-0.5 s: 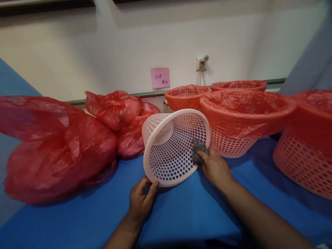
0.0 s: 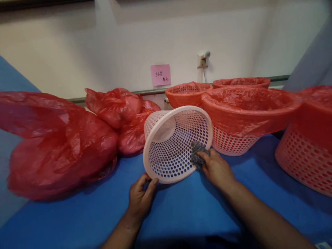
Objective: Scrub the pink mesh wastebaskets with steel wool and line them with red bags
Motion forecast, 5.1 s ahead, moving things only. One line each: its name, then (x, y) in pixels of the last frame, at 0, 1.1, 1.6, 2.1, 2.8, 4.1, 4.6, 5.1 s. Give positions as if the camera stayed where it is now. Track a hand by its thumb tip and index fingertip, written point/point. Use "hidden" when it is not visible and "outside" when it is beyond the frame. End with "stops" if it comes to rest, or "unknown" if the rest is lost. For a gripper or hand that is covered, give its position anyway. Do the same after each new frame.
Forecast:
pale pink mesh wastebasket: (176, 143) (178, 143) (178, 143) (175, 143) (176, 143) (174, 146) (170, 151) (175, 146)
gray steel wool: (198, 154) (188, 166) (182, 175) (179, 177) (182, 174) (204, 134) (170, 182) (119, 159)
left hand: (157, 179)/(157, 183) (159, 180)/(160, 181) (166, 184)/(169, 184) (168, 185)/(171, 185) (166, 183)/(169, 183) (152, 182)/(158, 183) (141, 183)/(147, 190) (139, 182)/(142, 188)
right hand: (204, 167)/(195, 156) (195, 177)/(185, 164) (192, 182)/(180, 170) (188, 189)/(175, 177) (192, 181)/(180, 169) (206, 137)/(204, 126) (182, 192)/(170, 183) (137, 170)/(116, 161)

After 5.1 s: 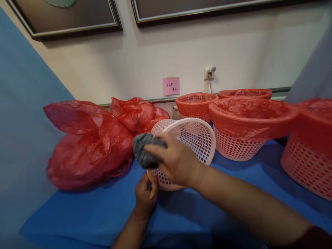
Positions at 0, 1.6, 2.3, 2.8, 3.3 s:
pale pink mesh wastebasket: (186, 147) (180, 143) (184, 149) (179, 124) (188, 132)
gray steel wool: (147, 150) (162, 183) (185, 191) (198, 178) (192, 181)
left hand: (155, 176)/(157, 182) (162, 180)/(164, 184) (162, 176)/(162, 189) (144, 126)/(152, 135) (158, 122)/(164, 132)
right hand: (160, 160)/(146, 151) (175, 196)/(162, 189) (192, 196)/(181, 180) (206, 185)/(194, 169) (196, 182)/(191, 174)

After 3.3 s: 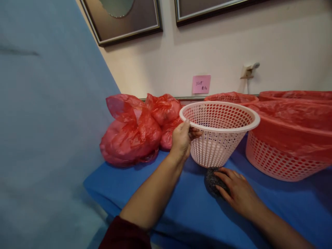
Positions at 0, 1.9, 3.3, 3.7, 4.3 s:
gray steel wool: (215, 182) (232, 188) stops
large filled red bag: (130, 135) hidden (109, 143) stops
plump filled red bag: (169, 136) (169, 136) (169, 136) (171, 135) (170, 143)
right hand: (219, 185)/(213, 175) (195, 204)/(187, 199) (169, 160)/(166, 151) (171, 143)/(172, 144) (178, 168)/(175, 166)

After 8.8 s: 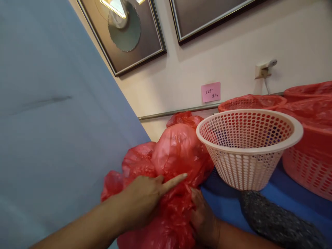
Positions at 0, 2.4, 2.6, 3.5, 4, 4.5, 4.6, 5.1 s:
knotted filled red bag: (158, 218) (158, 219) (162, 217) (169, 142) (163, 141) stops
empty red liner bag: hidden hidden hidden (166, 178) (177, 175) (201, 189) (196, 193) (199, 191)
left hand: (157, 204)/(187, 181) (177, 247)/(180, 188) (178, 225)/(180, 224) (165, 135)/(163, 134) (176, 159)/(169, 150) (176, 176)/(177, 176) (162, 178)/(161, 177) (157, 213)/(149, 197)
right hand: (181, 218)/(176, 210) (177, 222)/(172, 203) (185, 231)/(176, 211) (212, 222)/(200, 218) (209, 210)/(203, 191) (238, 179)/(229, 173) (241, 175)/(231, 172) (258, 207)/(256, 200)

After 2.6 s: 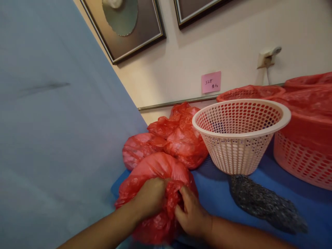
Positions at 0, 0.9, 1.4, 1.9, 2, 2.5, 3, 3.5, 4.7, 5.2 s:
knotted filled red bag: (157, 194) (165, 131) (160, 129) stops
empty red liner bag: hidden (162, 163) (172, 160) (194, 173) (189, 176) (191, 174) (201, 179) (235, 172) hidden (159, 129)
left hand: (170, 200)/(173, 199) (161, 123)/(159, 123) (169, 144)/(164, 137) (170, 161)/(172, 160) (158, 162)/(157, 161) (151, 188)/(145, 176) (193, 187)/(180, 168) (196, 167)/(191, 150) unknown
right hand: (176, 205)/(169, 189) (201, 199)/(191, 196) (198, 188)/(195, 174) (227, 163)/(220, 159) (230, 160)/(221, 158) (239, 184)/(238, 179) outside/(295, 227) outside unknown

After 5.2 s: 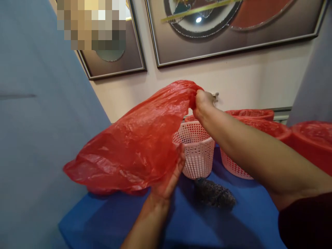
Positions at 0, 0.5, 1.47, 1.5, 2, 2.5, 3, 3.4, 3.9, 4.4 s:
empty red liner bag: (137, 145) (155, 130) (184, 120) (184, 121) (179, 121) (185, 125) (185, 128) (187, 128) (187, 133) (192, 139)
left hand: (163, 152)/(177, 149) (119, 153)/(110, 148) (193, 132)/(197, 129) (193, 131)/(196, 129) (152, 117)/(146, 112) (159, 124)/(155, 125) (173, 141)/(178, 131) (174, 134)/(176, 137) (174, 149)/(177, 150) (178, 158)/(179, 160)
right hand: (194, 90)/(189, 90) (203, 108)/(200, 105) (198, 113)/(199, 100) (200, 114)/(199, 101) (199, 118)/(199, 112) (212, 114)/(213, 111) (203, 139)/(192, 132) (207, 130)/(200, 134) (214, 135)/(203, 135) (225, 150)/(211, 142)

